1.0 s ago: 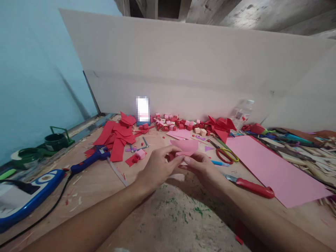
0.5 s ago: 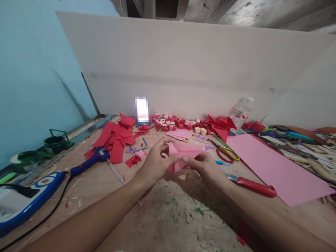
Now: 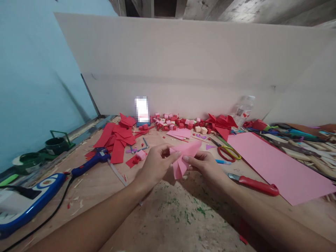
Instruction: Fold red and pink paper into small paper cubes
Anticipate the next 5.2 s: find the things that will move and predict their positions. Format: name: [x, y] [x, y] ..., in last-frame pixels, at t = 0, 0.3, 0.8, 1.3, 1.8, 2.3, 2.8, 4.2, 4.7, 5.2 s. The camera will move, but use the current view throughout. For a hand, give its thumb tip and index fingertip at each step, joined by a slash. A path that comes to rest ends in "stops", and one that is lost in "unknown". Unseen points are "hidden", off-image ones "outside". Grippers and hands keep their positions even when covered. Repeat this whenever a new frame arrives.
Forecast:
small pink paper square: [184, 157] [186, 156] [185, 155] [186, 154] [184, 160] [184, 165] [185, 168] [182, 178] [165, 157] [184, 150]
left hand: [181, 152]/[178, 158] [183, 154]/[181, 163] [182, 152]/[182, 161] [183, 153]/[181, 162] [182, 153]/[174, 164] [182, 156]/[175, 167] [185, 157]/[176, 168] [185, 159]/[181, 167] [163, 137]/[159, 142] [190, 176]/[190, 176]
right hand: [182, 157]/[179, 159] [183, 155]/[181, 157] [184, 155]/[181, 157] [184, 157]/[185, 160] [182, 159]/[179, 160] [182, 157]/[179, 158] [187, 152]/[185, 160] [181, 163]/[186, 172] [179, 164]/[178, 174] [186, 153]/[185, 162]

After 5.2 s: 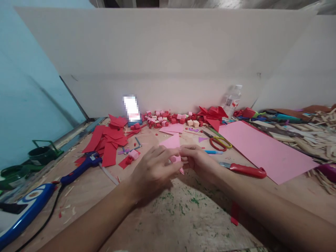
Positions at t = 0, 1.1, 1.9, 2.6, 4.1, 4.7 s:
small pink paper square: [173, 146] [167, 155] [172, 155] [173, 153] [177, 167] [166, 159]
left hand: [180, 170]/[181, 170] [173, 149]/[164, 158] [175, 151]/[169, 157] [168, 148]/[168, 148] [171, 148]/[171, 150] [160, 139]/[159, 146]
right hand: [175, 149]/[176, 157] [168, 164]/[163, 151] [172, 162]/[167, 147] [178, 155]/[176, 152] [173, 156]/[179, 167] [173, 155]/[177, 166]

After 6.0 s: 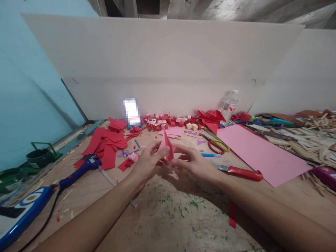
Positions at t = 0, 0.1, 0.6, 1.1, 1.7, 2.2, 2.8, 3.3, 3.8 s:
small pink paper square: [167, 147] [168, 147] [175, 152] [177, 150] [174, 155] [172, 166] [172, 168] [172, 169] [170, 162]
left hand: [171, 147]/[170, 144] [170, 148]/[169, 144] [170, 155]/[172, 152] [173, 165]/[175, 163] [172, 154]/[170, 159] [173, 153]/[171, 163] [172, 151]/[172, 160] [172, 152]/[172, 161] [167, 148]/[165, 156]
right hand: [171, 161]/[164, 146] [174, 158]/[165, 149] [179, 151]/[177, 152] [178, 147]/[179, 151] [172, 154]/[170, 154] [170, 159]/[167, 161] [170, 158]/[168, 162] [174, 151]/[173, 162] [171, 156]/[172, 165]

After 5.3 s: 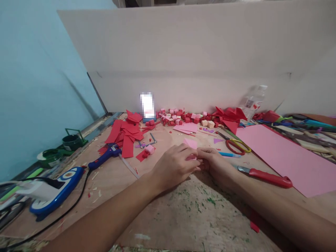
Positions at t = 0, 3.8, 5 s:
small pink paper square: [191, 146] [187, 173] [187, 173]

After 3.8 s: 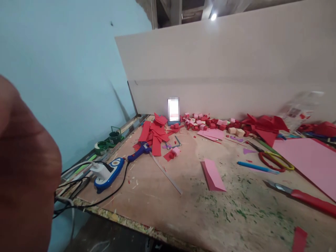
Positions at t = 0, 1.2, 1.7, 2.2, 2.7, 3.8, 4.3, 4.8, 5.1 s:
white charging cable: [76, 165] [76, 165] [77, 201] [79, 190] [79, 204] [77, 202] [81, 160] stops

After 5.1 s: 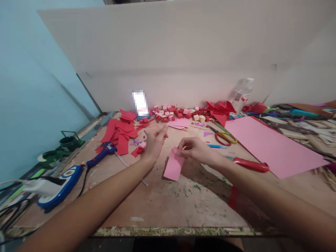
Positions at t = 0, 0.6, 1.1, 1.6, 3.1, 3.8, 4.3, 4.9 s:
small pink paper square: [174, 165] [174, 148] [174, 152] [174, 151] [176, 151] [171, 150] [176, 157] [175, 159]
left hand: [168, 124]/[168, 139] [175, 144]/[173, 154] [174, 148]/[171, 157] [181, 155]/[171, 154] [170, 147]/[170, 144] [164, 143]/[165, 138] [175, 150]/[175, 145] [174, 147]/[171, 157]
right hand: [175, 154]/[180, 153] [173, 148]/[179, 155] [177, 147]/[182, 153] [174, 151]/[171, 153] [180, 152]/[174, 149] [185, 155]/[173, 150] [173, 152]/[173, 158] [172, 154]/[174, 161]

